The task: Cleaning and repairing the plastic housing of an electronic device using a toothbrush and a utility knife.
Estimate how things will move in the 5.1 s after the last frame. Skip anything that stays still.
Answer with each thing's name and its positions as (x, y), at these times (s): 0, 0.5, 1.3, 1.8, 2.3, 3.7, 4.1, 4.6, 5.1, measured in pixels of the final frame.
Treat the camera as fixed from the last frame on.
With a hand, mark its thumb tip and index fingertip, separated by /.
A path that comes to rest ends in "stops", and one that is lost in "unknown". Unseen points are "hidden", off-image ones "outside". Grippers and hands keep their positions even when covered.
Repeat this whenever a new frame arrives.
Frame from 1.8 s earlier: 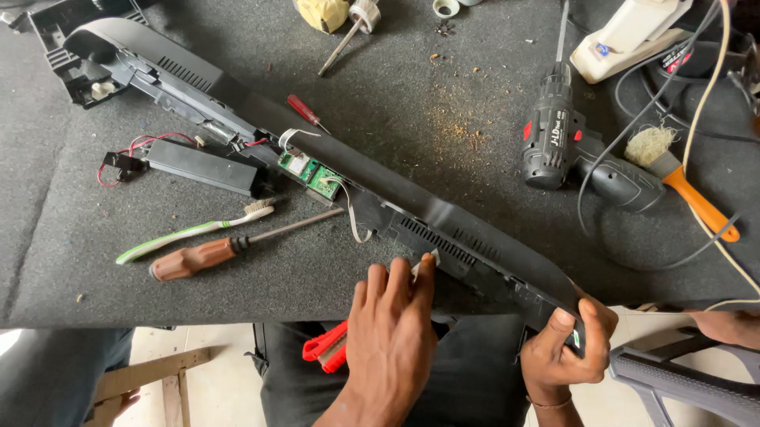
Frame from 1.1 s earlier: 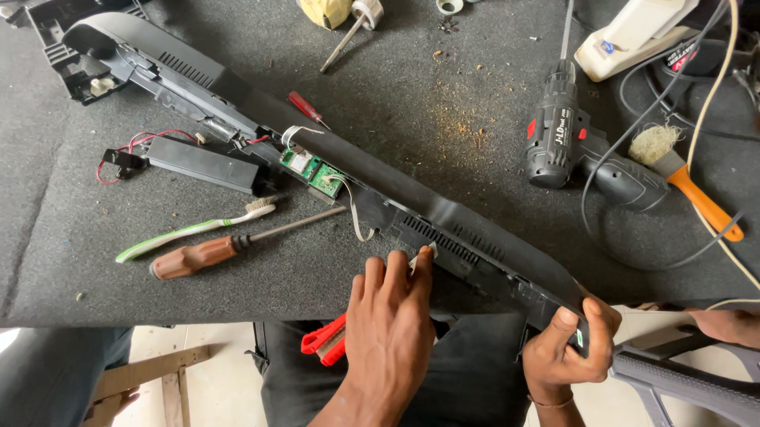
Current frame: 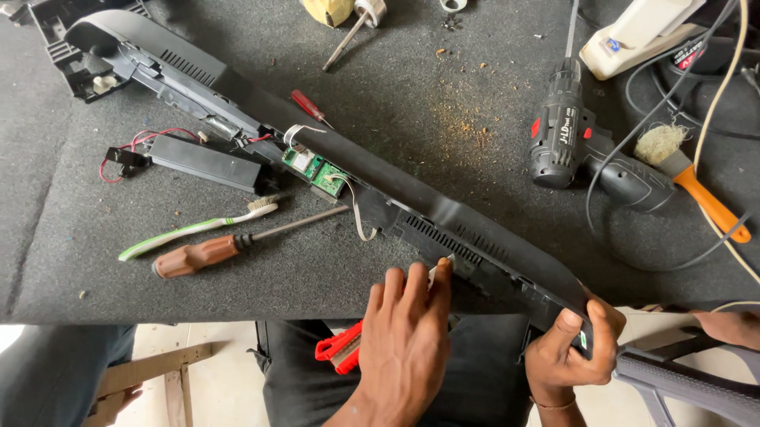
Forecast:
red utility knife: (351, 340) (345, 338) (344, 353) (333, 349) (271, 339) (280, 276) stops
green and white toothbrush: (198, 227) (198, 227) (198, 227) (198, 227) (198, 227) (188, 225) (172, 253) (366, 276) (388, 283)
left hand: (440, 302)/(443, 260) (430, 292)/(430, 251) (435, 304)/(429, 263) (416, 300)/(418, 260) (338, 293)/(372, 248) (178, 236)/(195, 214) (156, 270)/(162, 255) (344, 317)/(360, 267) (358, 325)/(382, 274)

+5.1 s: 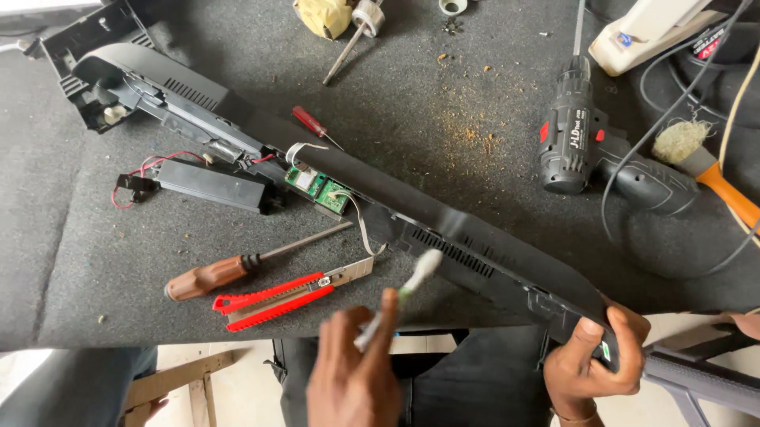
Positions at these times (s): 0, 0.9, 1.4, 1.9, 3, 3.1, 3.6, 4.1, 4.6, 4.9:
red utility knife: (291, 295) (291, 295) (291, 295) (291, 295) (296, 324) (298, 331) (423, 294) (421, 287) (419, 281) (438, 282)
green and white toothbrush: (398, 300) (384, 267) (336, 337) (245, 267) (256, 281) stops
left hand: (370, 341)/(392, 290) (367, 326)/(375, 264) (325, 361)/(335, 326) (243, 275)/(236, 257) (279, 351)/(291, 311) (269, 354)/(291, 330) (427, 309)/(416, 261) (443, 288)/(432, 242) (449, 293)/(436, 242) (461, 300)/(449, 248)

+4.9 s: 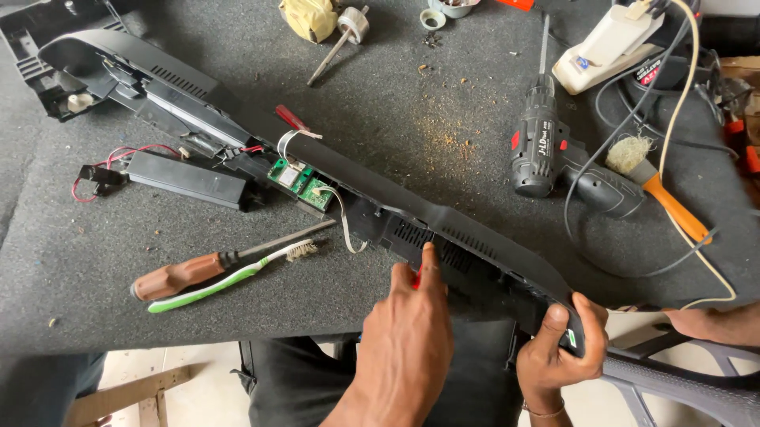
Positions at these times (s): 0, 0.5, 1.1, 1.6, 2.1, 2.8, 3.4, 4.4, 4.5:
red utility knife: (417, 280) (391, 268) (396, 273) (400, 277) (413, 277) (384, 314) (413, 302) (404, 264) (407, 264)
left hand: (439, 296)/(427, 247) (414, 276)/(399, 233) (417, 279)/(401, 236) (424, 293)/(408, 239) (422, 287)/(404, 241) (432, 292)/(427, 248) (432, 298)/(435, 249) (412, 285)/(410, 235) (415, 285)/(413, 236)

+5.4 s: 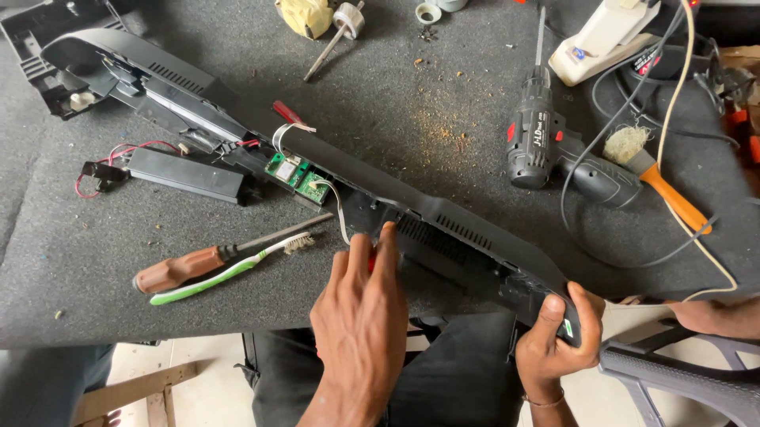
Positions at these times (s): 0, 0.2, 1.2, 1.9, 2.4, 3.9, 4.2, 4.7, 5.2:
long black plastic device housing: (337, 172) (336, 172) (335, 174) (334, 173) (334, 173) (326, 180) stops
red utility knife: (372, 261) (379, 272) (414, 265) (409, 262) (429, 276) hidden (401, 278) hidden hidden
left hand: (386, 270)/(384, 224) (386, 288)/(390, 238) (423, 284)/(424, 230) (417, 283)/(416, 228) (438, 296)/(436, 242) (418, 289)/(405, 239) (420, 293)/(407, 243) (420, 286)/(405, 241) (419, 276)/(404, 238)
right hand: (558, 300)/(573, 287) (557, 298)/(572, 288) (559, 301)/(574, 291) (557, 299)/(572, 289) (556, 300)/(571, 289) (544, 315)/(558, 303) stops

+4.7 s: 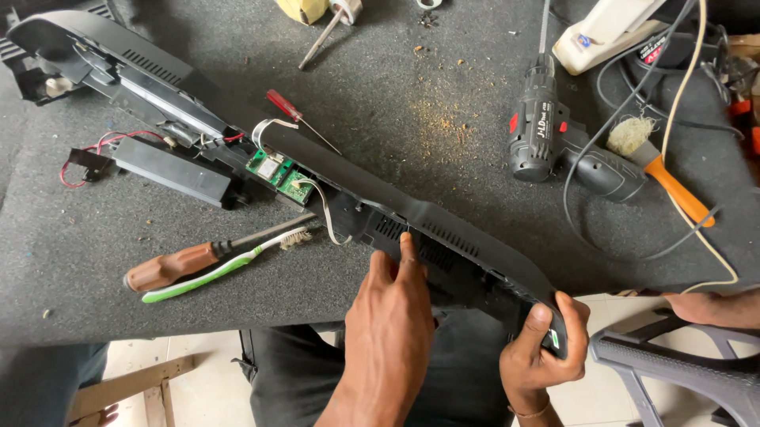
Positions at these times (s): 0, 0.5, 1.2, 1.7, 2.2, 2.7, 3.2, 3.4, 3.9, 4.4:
left hand: (419, 281)/(404, 235) (419, 271)/(403, 232) (424, 298)/(414, 243) (430, 283)/(416, 240) (435, 290)/(422, 246) (447, 294)/(434, 249) (446, 301)/(437, 251) (441, 287)/(427, 241) (431, 284)/(420, 237) (456, 300)/(448, 255)

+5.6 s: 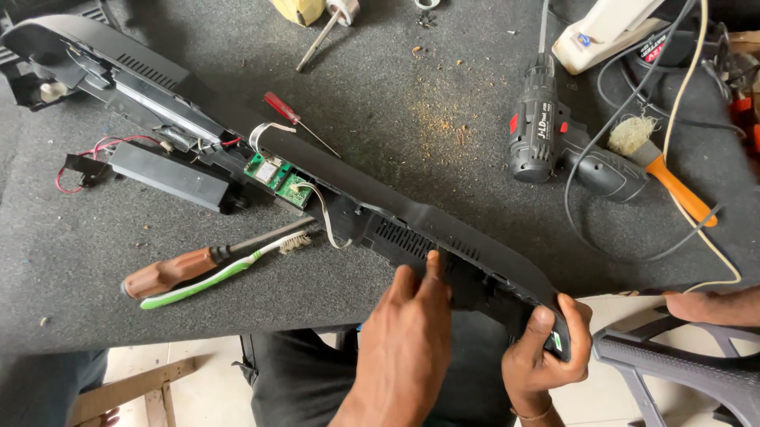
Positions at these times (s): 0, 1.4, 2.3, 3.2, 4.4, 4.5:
left hand: (445, 296)/(433, 249) (452, 316)/(448, 262) (454, 302)/(446, 256) (437, 291)/(425, 247) (460, 304)/(451, 261) (445, 293)/(433, 251)

